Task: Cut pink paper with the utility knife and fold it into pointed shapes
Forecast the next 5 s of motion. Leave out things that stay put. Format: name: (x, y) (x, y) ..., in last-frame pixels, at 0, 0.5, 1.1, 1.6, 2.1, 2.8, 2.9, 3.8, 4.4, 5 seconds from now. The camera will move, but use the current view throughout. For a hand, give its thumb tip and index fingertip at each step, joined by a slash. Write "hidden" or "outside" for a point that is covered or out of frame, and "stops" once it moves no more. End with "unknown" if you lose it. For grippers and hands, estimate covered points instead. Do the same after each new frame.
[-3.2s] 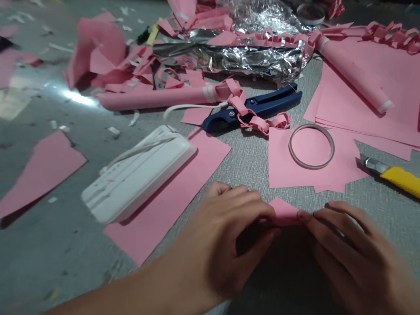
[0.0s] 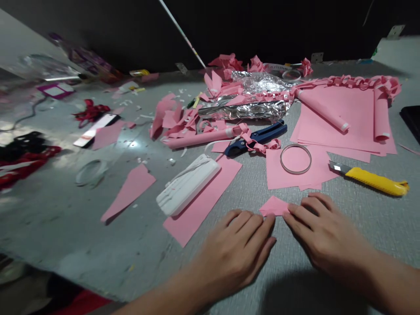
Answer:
small folded pink paper: (274, 207) (275, 208) (274, 207) (278, 206) (278, 206) (280, 206) (281, 206) (286, 231) (285, 224) (280, 223)
left hand: (272, 234)/(275, 219) (271, 235)/(274, 219) (262, 245)/(282, 222) (283, 241)/(289, 218) (281, 238)/(286, 218) (285, 240)/(288, 217) (284, 239)/(289, 216) (286, 249)/(283, 235) (274, 232)/(279, 228) (272, 222)/(265, 239)
right hand: (298, 227)/(283, 217) (297, 227)/(283, 216) (300, 228)/(284, 216) (306, 220)/(295, 221) (311, 216)/(298, 220) (323, 205)/(306, 214) (318, 210)/(301, 217) (294, 235)/(289, 231) (296, 235)/(290, 234) (297, 233)/(287, 236)

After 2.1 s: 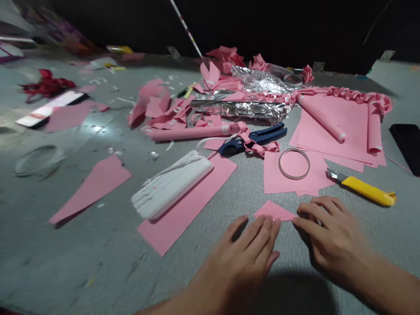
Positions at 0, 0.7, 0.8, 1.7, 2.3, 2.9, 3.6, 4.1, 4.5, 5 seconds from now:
small folded pink paper: (274, 212) (276, 211) (277, 211) (282, 239) (281, 231) (276, 230) (278, 230) (268, 238) (273, 229) (270, 232)
left hand: (277, 246)/(282, 224) (280, 248)/(284, 223) (279, 247)/(284, 223) (281, 258)/(278, 243) (269, 239)/(274, 234) (270, 229)/(259, 247) (268, 228)/(266, 243) (267, 226)/(259, 232) (265, 229)/(273, 239) (260, 228)/(262, 237)
right hand: (307, 223)/(294, 227) (319, 212)/(302, 220) (315, 217)/(297, 224) (289, 243)/(284, 239) (292, 243)/(284, 241) (293, 241)/(282, 244) (295, 241)/(280, 241) (280, 268)/(275, 271) (281, 265)/(276, 275) (283, 260)/(274, 262)

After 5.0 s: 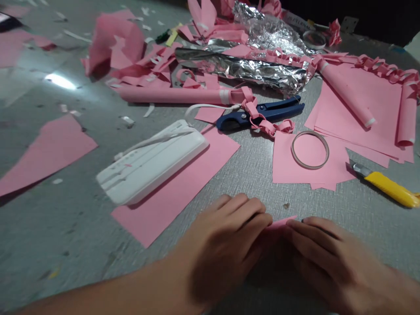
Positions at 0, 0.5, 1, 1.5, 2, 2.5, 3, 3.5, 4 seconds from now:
small folded pink paper: (280, 227) (279, 228) (279, 231) (283, 228) (286, 226) (285, 229) (285, 238) (287, 246) (288, 241)
left hand: (270, 224)/(269, 231) (275, 225)/(269, 241) (276, 223)/(271, 239) (275, 226)/(278, 239) (275, 226)/(278, 240) (276, 234)/(277, 246) (280, 243)/(282, 252) (287, 264)/(286, 267) (283, 252)/(285, 262)
right hand: (296, 262)/(282, 260) (297, 258)/(286, 257) (312, 254)/(292, 253) (310, 252)/(296, 251) (313, 247)/(299, 252) (306, 244)/(291, 247) (310, 247)/(289, 247) (305, 252)/(288, 247) (304, 254)/(287, 250)

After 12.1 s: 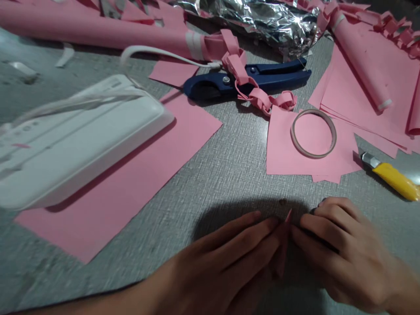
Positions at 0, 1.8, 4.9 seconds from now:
left hand: (270, 266)/(287, 256) (255, 297)/(280, 269) (259, 298)/(275, 280)
right hand: (317, 243)/(287, 239) (294, 232)/(285, 225) (310, 280)/(274, 248)

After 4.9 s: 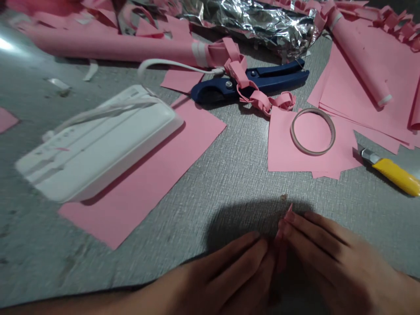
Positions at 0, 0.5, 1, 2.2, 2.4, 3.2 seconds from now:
small folded pink paper: (283, 238) (281, 240) (281, 237) (279, 226) (280, 227) (283, 223)
right hand: (308, 269)/(276, 241) (306, 263)/(277, 241) (308, 255)/(287, 240) (306, 247)/(289, 237) (308, 247)/(287, 234) (310, 249)/(287, 228)

